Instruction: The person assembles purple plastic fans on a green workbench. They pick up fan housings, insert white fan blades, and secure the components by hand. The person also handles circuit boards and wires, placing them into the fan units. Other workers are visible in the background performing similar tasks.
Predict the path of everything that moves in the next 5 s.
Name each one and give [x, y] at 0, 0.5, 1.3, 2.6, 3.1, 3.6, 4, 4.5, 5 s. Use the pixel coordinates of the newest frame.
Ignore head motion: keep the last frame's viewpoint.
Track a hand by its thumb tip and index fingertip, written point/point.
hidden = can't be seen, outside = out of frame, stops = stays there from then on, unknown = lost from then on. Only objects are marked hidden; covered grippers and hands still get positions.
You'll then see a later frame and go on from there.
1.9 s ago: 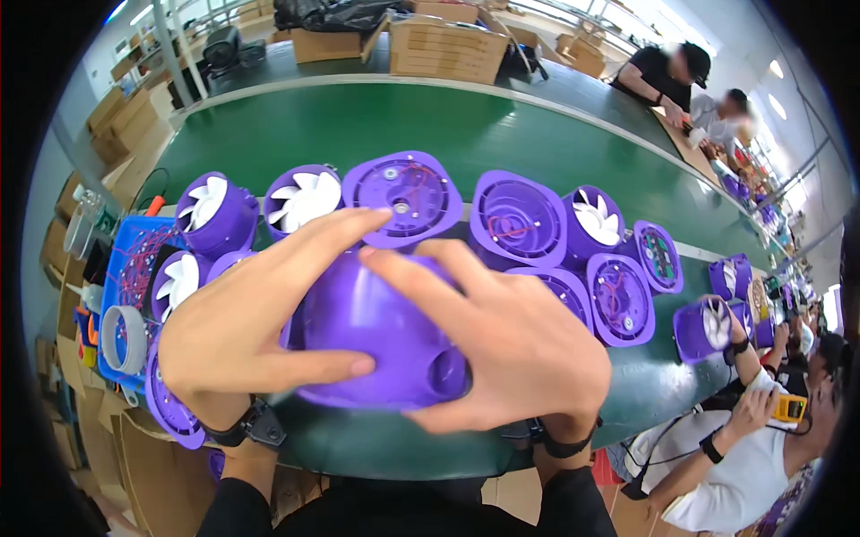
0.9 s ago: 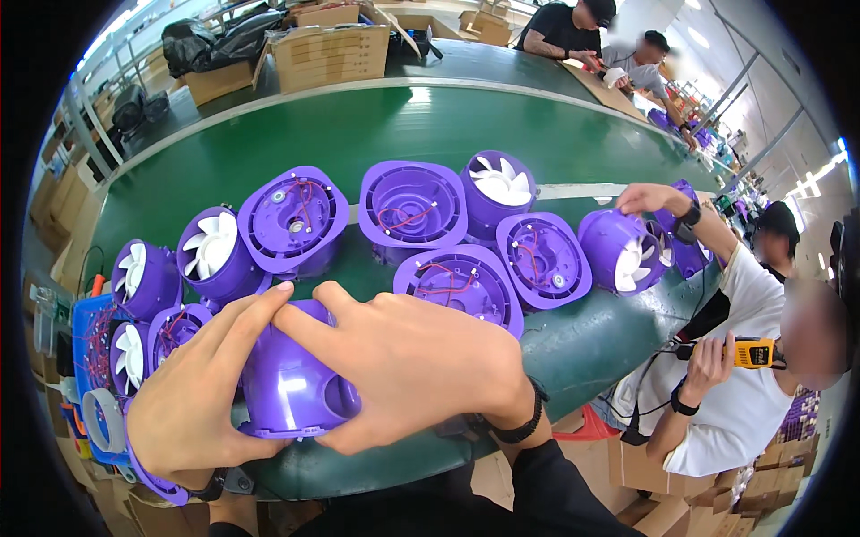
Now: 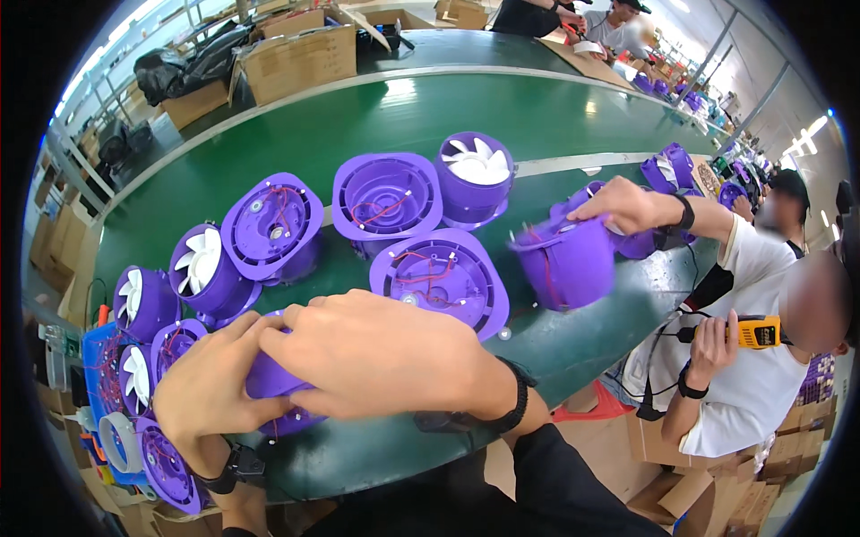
purple fan housing with white blades and red wires: [279, 376] [286, 372] [298, 373] stops
purple fan housing with green circuit board: [591, 204] [591, 204] [632, 256] [599, 330] [595, 329] [592, 327] [593, 311] [608, 260] [594, 224]
left hand: [280, 410]/[283, 327] [237, 355]/[236, 318] [250, 344]/[247, 311] [554, 368]/[562, 324] [556, 368]/[561, 322] [555, 367]/[558, 325] [554, 363]/[567, 317] [468, 433]/[476, 426] [269, 356]/[253, 314]
right hand: [311, 391]/[299, 351] [392, 518]/[368, 495] [627, 270]/[629, 268] [609, 352]/[616, 335] [607, 353]/[610, 332] [607, 350]/[609, 332] [577, 351]/[622, 331] [598, 290]/[633, 284] [521, 328]/[514, 325]

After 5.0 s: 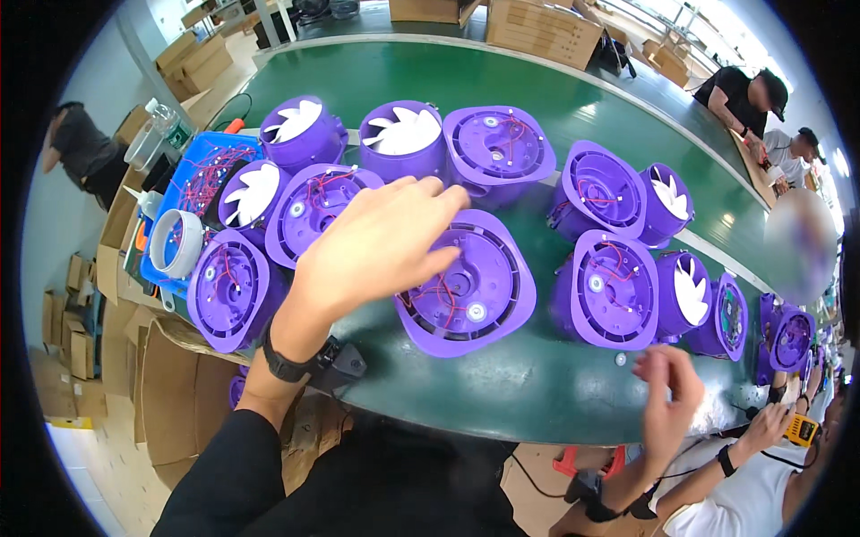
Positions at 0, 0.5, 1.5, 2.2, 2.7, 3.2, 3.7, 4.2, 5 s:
purple fan housing with white blades and red wires: [465, 283] [469, 296] [495, 280] [505, 249] [505, 249] [505, 249] [505, 249] [505, 249] [476, 285]
left hand: [451, 251]/[463, 205] [449, 264]/[470, 224] [447, 238]/[441, 214] [471, 220]/[473, 209] [540, 215]/[541, 206] [480, 258]/[486, 247] [463, 223]/[483, 209] [475, 206]/[473, 192] [444, 255]/[499, 193]
right hand: [653, 357]/[648, 352] [554, 259]/[526, 204] [569, 253]/[569, 258] [546, 257]/[543, 244] [566, 257]/[570, 248] [517, 271]/[524, 262] [515, 275]/[515, 252] [519, 271]/[520, 238] [537, 250]/[523, 214]

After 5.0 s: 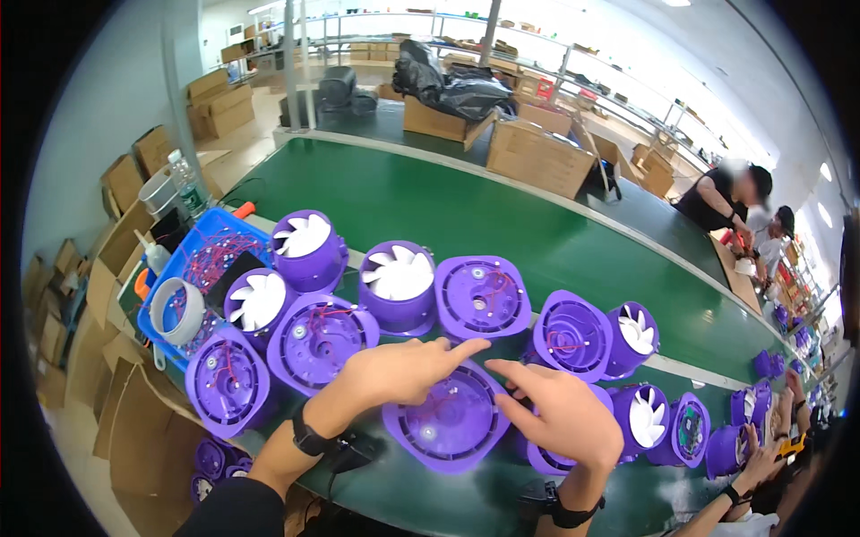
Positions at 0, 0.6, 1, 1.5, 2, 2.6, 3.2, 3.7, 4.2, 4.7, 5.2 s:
purple fan housing with white blades and red wires: [447, 416] [538, 345] [564, 357] [545, 345] [529, 344] [542, 343] [536, 344] [532, 343] [534, 344] stops
left hand: [422, 389]/[477, 340] [469, 316]/[489, 234] [492, 331]/[476, 228] [463, 325]/[474, 221] [477, 341]/[491, 276] [465, 409]/[440, 235] [452, 404]/[454, 253] [452, 402]/[450, 252] [460, 401]/[464, 258] [454, 399]/[455, 252] [468, 408]/[454, 254]
right hand: [501, 400]/[493, 368] [617, 354]/[616, 268] [667, 382]/[617, 305] [584, 376]/[612, 267] [551, 377]/[600, 268] [496, 401]/[595, 289] [490, 399]/[586, 291] [494, 396]/[586, 291] [497, 401]/[585, 292] [497, 398]/[590, 294] [503, 397]/[592, 296]

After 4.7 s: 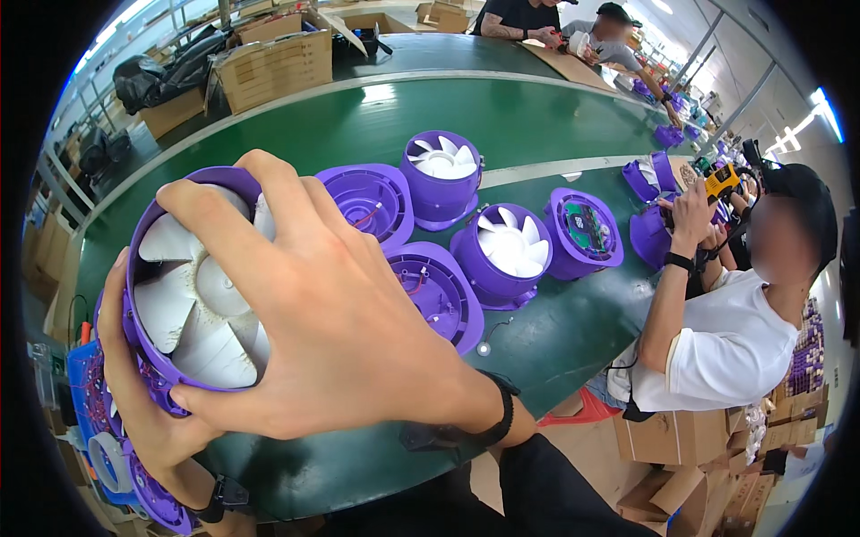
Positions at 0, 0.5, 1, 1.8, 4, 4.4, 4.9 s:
purple fan housing with white blades and red wires: [212, 285] [214, 283] [220, 281] [251, 393] [261, 401] [285, 402] [293, 396]
left hand: [229, 384]/[121, 254] [238, 387]/[122, 257] [243, 382]/[126, 255] [274, 491]/[219, 308] [258, 423]/[248, 353] [295, 439]/[289, 363] [290, 436]/[293, 364]
right hand: [219, 371]/[196, 187] [224, 367]/[201, 186] [225, 369]/[201, 181] [268, 457]/[232, 335] [272, 417]/[262, 388] [339, 450]/[361, 423] [555, 329]/[550, 344]

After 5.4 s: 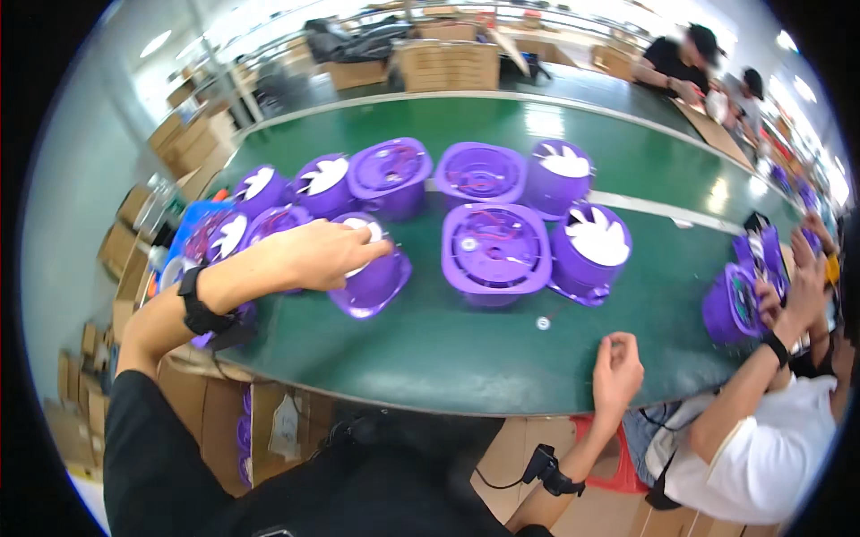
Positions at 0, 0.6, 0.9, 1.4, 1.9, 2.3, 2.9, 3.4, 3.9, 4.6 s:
purple fan housing with green circuit board: [734, 305] [734, 305] [734, 305] [734, 305] [734, 305] [734, 305] [734, 305] [733, 297] [691, 303] [653, 307]
left hand: [341, 281]/[381, 250] [500, 433]/[494, 427] [507, 432]/[505, 429] [506, 432]/[503, 428] [508, 431]/[507, 427] [507, 432]/[506, 428] [504, 433]/[505, 428] [484, 436]/[486, 430] [638, 312]/[638, 301] [633, 303]/[688, 306]
right hand: [607, 341]/[610, 344] [605, 340]/[606, 349] [605, 345]/[607, 354] [608, 346]/[607, 355] [685, 320]/[706, 328] [650, 332]/[645, 328] [632, 328]/[629, 338] [734, 309]/[720, 308] [696, 332]/[680, 330] [658, 331]/[638, 339]

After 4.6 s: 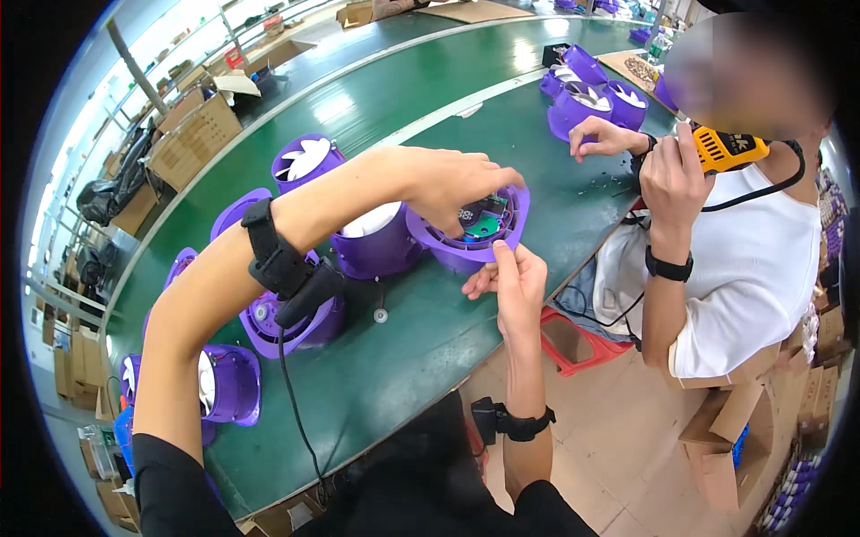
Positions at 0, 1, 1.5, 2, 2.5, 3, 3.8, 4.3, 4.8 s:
purple fan housing with green circuit board: [470, 223] [445, 236] [444, 232] [505, 216] [528, 208] stops
clear round plastic cover: [481, 209] [457, 220] [450, 218] [509, 195] [531, 189] [534, 191] [529, 192] [531, 193] [542, 198]
left hand: [451, 232]/[514, 189] [428, 248]/[478, 205] [426, 249]/[448, 195] [496, 228]/[507, 169] [529, 219]/[516, 167] [530, 219]/[515, 166] [525, 217]/[518, 168] [522, 220]/[521, 170] [521, 223]/[536, 178]
right hand: [499, 237]/[485, 260] [476, 253]/[462, 274] [481, 253]/[459, 269] [555, 227]/[532, 250] [577, 219]/[557, 240] [575, 239]/[544, 262] [532, 213]/[562, 198] [567, 234]/[557, 249] [569, 229]/[549, 255]

